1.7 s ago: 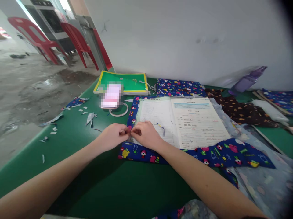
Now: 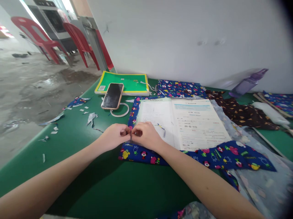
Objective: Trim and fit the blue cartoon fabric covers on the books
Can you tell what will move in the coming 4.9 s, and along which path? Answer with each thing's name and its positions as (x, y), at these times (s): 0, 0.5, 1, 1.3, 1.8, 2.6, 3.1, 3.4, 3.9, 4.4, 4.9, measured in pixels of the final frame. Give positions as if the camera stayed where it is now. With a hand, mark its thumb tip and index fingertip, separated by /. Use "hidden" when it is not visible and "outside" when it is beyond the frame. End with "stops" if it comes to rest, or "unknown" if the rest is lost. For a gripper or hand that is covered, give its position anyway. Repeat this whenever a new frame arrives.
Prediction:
blue cartoon fabric cover: (194, 156) (194, 156) (194, 156) (194, 156) (194, 156) (194, 156) (194, 156) (194, 156) (195, 157) (195, 157) (191, 162)
small white tape backing strip: hidden hidden hidden hidden hidden hidden (133, 129) (134, 127) (140, 121) hidden hidden
left hand: (129, 137)/(129, 137) (129, 137)/(129, 137) (130, 136)/(128, 136) (130, 136)/(129, 137) (129, 136)/(128, 136) (129, 134)/(128, 135) (128, 134)/(127, 134) (129, 134)/(127, 135) (128, 123)/(128, 123) (130, 124)/(130, 126) (128, 149)/(127, 148)
right hand: (132, 136)/(133, 137) (133, 136)/(134, 137) (134, 136)/(135, 137) (132, 135)/(133, 136) (134, 134)/(135, 137) (134, 134)/(135, 135) (135, 132)/(138, 133) (136, 129)/(138, 131) (142, 121)/(142, 124) (143, 117)/(143, 120) (180, 115)/(173, 108)

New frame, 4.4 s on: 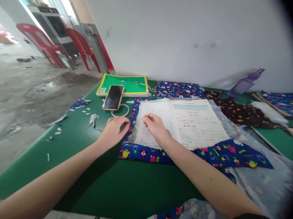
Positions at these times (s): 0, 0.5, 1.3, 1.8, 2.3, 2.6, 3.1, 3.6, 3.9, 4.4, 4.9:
blue cartoon fabric cover: (193, 155) (188, 159) (189, 162) (189, 165) (195, 156) (201, 153) (188, 163) (187, 161) (186, 161) (176, 160) (186, 156)
left hand: (130, 124)/(130, 126) (128, 148)/(127, 147) (120, 164)/(125, 167) (117, 164)/(122, 162) (121, 153)/(123, 150) (122, 149)/(124, 142) (125, 144)/(126, 140) (124, 138)/(125, 134) (125, 139)/(127, 135) (132, 191)/(144, 152) (131, 197)/(144, 151)
right hand: (142, 117)/(143, 120) (178, 115)/(172, 109) (129, 174)/(121, 161) (127, 174)/(122, 161) (144, 161)/(138, 147) (152, 160)/(156, 154) (157, 155)/(164, 155) (156, 152)/(165, 152) (156, 151)/(164, 150) (157, 151)/(165, 143) (139, 187)/(142, 148)

